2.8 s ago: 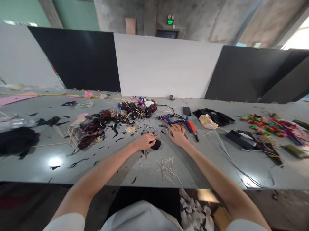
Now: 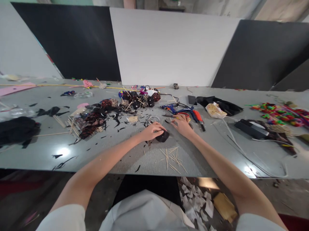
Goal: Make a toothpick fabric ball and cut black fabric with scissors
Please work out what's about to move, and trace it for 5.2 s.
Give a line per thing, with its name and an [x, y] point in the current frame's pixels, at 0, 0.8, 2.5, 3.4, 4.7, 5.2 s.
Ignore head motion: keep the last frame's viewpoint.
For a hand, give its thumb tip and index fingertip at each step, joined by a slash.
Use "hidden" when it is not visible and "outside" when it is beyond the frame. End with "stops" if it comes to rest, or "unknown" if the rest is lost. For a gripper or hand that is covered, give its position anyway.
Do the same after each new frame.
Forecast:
black fabric ball: [163, 136] [161, 138] [166, 129] stops
blue hot glue gun: [180, 109] [180, 109] [218, 107] [185, 116] [179, 120] [178, 120]
left hand: [164, 132]/[165, 136] [153, 135]/[166, 140] [165, 136]/[168, 130] [164, 139]/[170, 133] stops
right hand: [172, 123]/[171, 123] [176, 115]/[174, 114] [206, 115]/[218, 110] [182, 124]/[187, 121] [180, 126]/[179, 120] [180, 126]/[178, 121]

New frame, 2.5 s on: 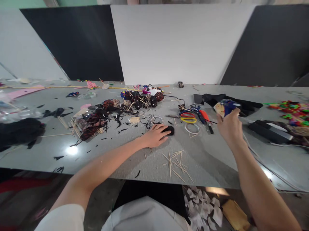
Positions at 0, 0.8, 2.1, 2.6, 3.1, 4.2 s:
blue hot glue gun: [229, 107] [190, 117] [183, 121] stops
right hand: [215, 116]/[228, 110] [186, 126]/[193, 122] [184, 128]/[183, 121] stops

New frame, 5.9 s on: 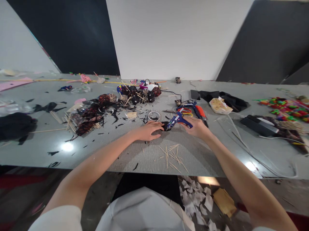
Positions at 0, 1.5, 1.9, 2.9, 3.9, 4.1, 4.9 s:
blue hot glue gun: [179, 119] hidden [191, 110] stops

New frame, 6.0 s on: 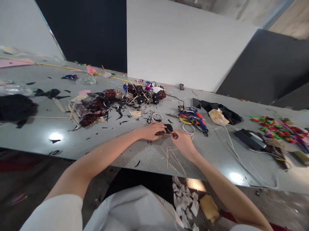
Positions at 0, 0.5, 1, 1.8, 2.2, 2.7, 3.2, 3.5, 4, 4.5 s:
right hand: [173, 135]/[171, 136] [173, 135]/[171, 137] [169, 137]/[168, 138] [169, 137]/[168, 132] [169, 137]/[168, 133] [168, 137]/[167, 133] [173, 133]/[170, 130] [173, 132]/[172, 132] [193, 125]/[191, 126] [211, 113]/[205, 112]

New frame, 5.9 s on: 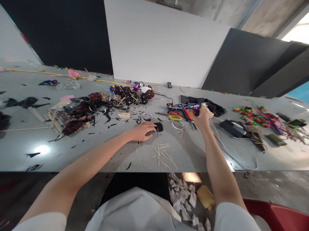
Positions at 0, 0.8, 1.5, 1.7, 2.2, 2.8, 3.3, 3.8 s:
blue hot glue gun: [194, 108] [171, 116] stops
right hand: [189, 111]/[193, 113] [171, 122]/[174, 120] [170, 123]/[169, 117] [171, 123]/[169, 117] [171, 123]/[169, 116] [172, 123]/[169, 118] stops

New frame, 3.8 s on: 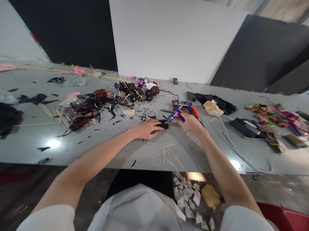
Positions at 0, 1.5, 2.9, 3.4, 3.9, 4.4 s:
blue hot glue gun: [176, 114] [178, 114] [188, 112] [208, 110] [199, 107] [190, 111]
right hand: [178, 120]/[177, 117] [181, 119]/[181, 118] [189, 117]/[191, 116] [206, 115]/[212, 111] [200, 110]/[204, 108] [191, 113]/[200, 111]

